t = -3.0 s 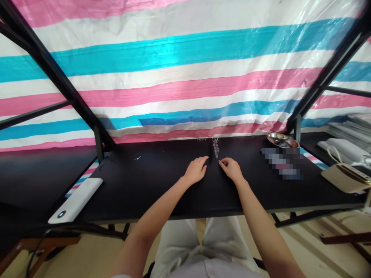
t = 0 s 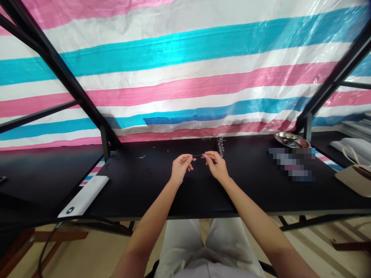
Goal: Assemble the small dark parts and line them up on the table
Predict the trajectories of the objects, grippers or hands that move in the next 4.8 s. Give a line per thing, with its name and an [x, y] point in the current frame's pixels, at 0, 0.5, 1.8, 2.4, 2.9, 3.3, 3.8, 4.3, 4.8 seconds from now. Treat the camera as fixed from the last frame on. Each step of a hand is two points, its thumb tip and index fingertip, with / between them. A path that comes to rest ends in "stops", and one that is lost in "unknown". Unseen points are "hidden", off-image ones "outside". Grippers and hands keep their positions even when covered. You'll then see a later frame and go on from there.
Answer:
small black plastic part: [195, 157] [195, 158] [187, 158] [169, 147] stops
small translucent plastic part: [202, 156] [201, 158] [190, 159] [170, 150] stops
small black plastic part: hidden hidden hidden hidden hidden [215, 155] [215, 155] [198, 151] [200, 156]
small translucent plastic part: [222, 156] [222, 156] [222, 156] [222, 156] [222, 156] [222, 156] [222, 156] [211, 154] [206, 158]
left hand: [193, 158]/[192, 157] [192, 157]/[191, 156] [191, 161]/[190, 161] [172, 151]/[170, 152] [174, 155]/[169, 153] [205, 167]/[205, 158] [216, 158]/[218, 154] [197, 151]/[196, 151] [198, 157]/[197, 156]
right hand: [207, 157]/[206, 154] [205, 158]/[205, 157] [199, 166]/[196, 165] [199, 168]/[196, 168] [212, 154]/[210, 154] [226, 158]/[227, 156] [221, 157]/[224, 156] [211, 158]/[211, 158] [208, 161]/[208, 162]

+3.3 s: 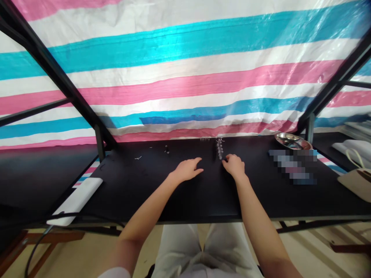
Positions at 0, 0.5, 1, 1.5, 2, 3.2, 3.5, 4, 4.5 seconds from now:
small black plastic part: [214, 157] [214, 156] [196, 153] [198, 158] [200, 160] [195, 158] [194, 158] [195, 157] [193, 160]
small translucent plastic part: [221, 158] [221, 158] [209, 156] [204, 160] [205, 162] [200, 160] stops
left hand: [203, 170]/[203, 160] [215, 160]/[217, 155] [195, 153]/[194, 153] [195, 160]/[195, 158] [199, 164]/[197, 161] [195, 159]/[192, 157] [197, 161]/[194, 159] [193, 160]/[193, 156] [193, 159]/[191, 159]
right hand: [225, 160]/[226, 158] [220, 159]/[223, 158] [209, 160]/[210, 161] [206, 164]/[206, 164] [209, 165]/[209, 165] [202, 165]/[200, 158] [200, 166]/[198, 160] stops

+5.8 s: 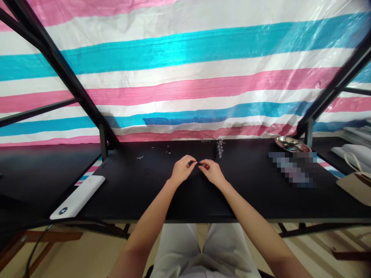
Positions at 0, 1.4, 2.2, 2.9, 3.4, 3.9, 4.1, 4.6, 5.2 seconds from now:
small black plastic part: [195, 163] [172, 149] stops
small translucent plastic part: [199, 164] [173, 153] stops
small black plastic part: hidden hidden hidden [215, 155] [213, 154] [199, 154] [199, 154] [205, 158] [209, 160]
small translucent plastic part: [220, 156] [220, 156] [220, 156] [220, 156] [220, 156] [208, 156] [208, 156] [210, 160] [210, 161]
left hand: [195, 162]/[195, 162] [190, 163]/[192, 165] [193, 164]/[194, 165] [208, 164]/[211, 157] [213, 156]/[213, 154] [201, 156]/[200, 154] [201, 156]/[200, 154] [204, 160]/[205, 158] [209, 164]/[208, 163]
right hand: [200, 166]/[200, 164] [173, 154]/[173, 154] [184, 158]/[182, 158] [222, 165]/[224, 166] [219, 157]/[222, 156] [212, 161]/[212, 161] [212, 161]/[212, 161] [212, 162]/[212, 162] [209, 163]/[210, 163]

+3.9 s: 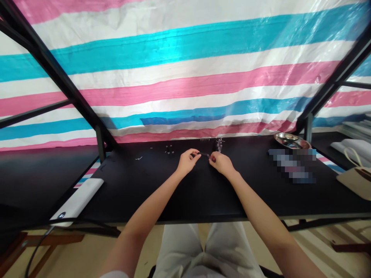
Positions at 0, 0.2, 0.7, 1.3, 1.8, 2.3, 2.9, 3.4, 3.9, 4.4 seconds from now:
small black plastic part: [198, 154] [198, 154] [204, 158] [208, 159] [208, 158] [202, 157] [178, 148] stops
small translucent plastic part: [208, 155] [208, 156] [209, 159] [210, 160] [210, 160] [201, 160] [177, 153] stops
left hand: [200, 156]/[199, 154] [201, 156]/[199, 153] [203, 160]/[204, 157] [208, 163]/[208, 163] [208, 160]/[208, 158] [150, 147]/[154, 150] [152, 157]/[152, 158] [152, 156]/[152, 158] [178, 155]/[178, 158] [215, 156]/[218, 145]
right hand: [211, 160]/[212, 160] [211, 160]/[212, 160] [212, 161]/[212, 161] [208, 163]/[210, 162] [207, 161]/[207, 161] [201, 162]/[200, 161] [177, 153]/[179, 154] [176, 153]/[177, 151] [215, 163]/[216, 164] [219, 155]/[222, 152]

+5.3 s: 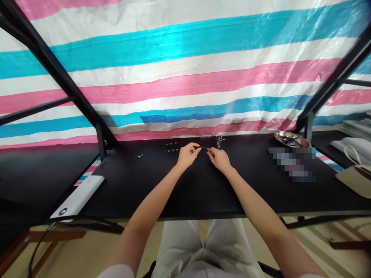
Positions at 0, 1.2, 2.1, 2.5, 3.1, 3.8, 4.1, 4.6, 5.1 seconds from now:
small black plastic part: [201, 148] [201, 154] [207, 156] [193, 146] [181, 146] stops
small translucent plastic part: [208, 150] [205, 155] [206, 158] [192, 149] [181, 150] stops
left hand: [200, 149]/[199, 148] [203, 157]/[202, 156] [195, 160]/[194, 167] [193, 159]/[192, 166] [185, 161]/[184, 165] [191, 163]/[188, 168] [194, 166]/[192, 168] stops
right hand: [209, 153]/[208, 153] [206, 158]/[206, 157] [206, 159]/[204, 158] [192, 151]/[190, 149] [181, 151]/[181, 150] [185, 153]/[185, 149] [189, 152]/[187, 152] [203, 156]/[202, 156] [220, 151]/[223, 149]

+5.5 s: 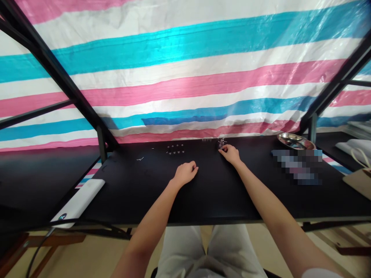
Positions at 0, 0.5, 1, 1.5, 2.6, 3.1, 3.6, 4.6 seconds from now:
small black plastic part: hidden [217, 147] [216, 146] [213, 147] [199, 157] [201, 159] [198, 156] [206, 160]
small translucent plastic part: [220, 148] [221, 151] [221, 151] [221, 151] [205, 158] [206, 160] [205, 158] [209, 162]
left hand: [197, 168]/[195, 170] [210, 172]/[208, 174] [217, 152]/[218, 145] [214, 147]/[213, 145] [199, 158]/[197, 158] [199, 160]/[195, 160] [197, 159]/[195, 157] [199, 161]/[199, 159]
right hand: [220, 150]/[222, 150] [222, 152]/[224, 153] [222, 152]/[223, 153] [222, 152]/[223, 153] [208, 160]/[209, 161] [209, 162]/[209, 162] [207, 160]/[208, 161] [206, 162]/[206, 161]

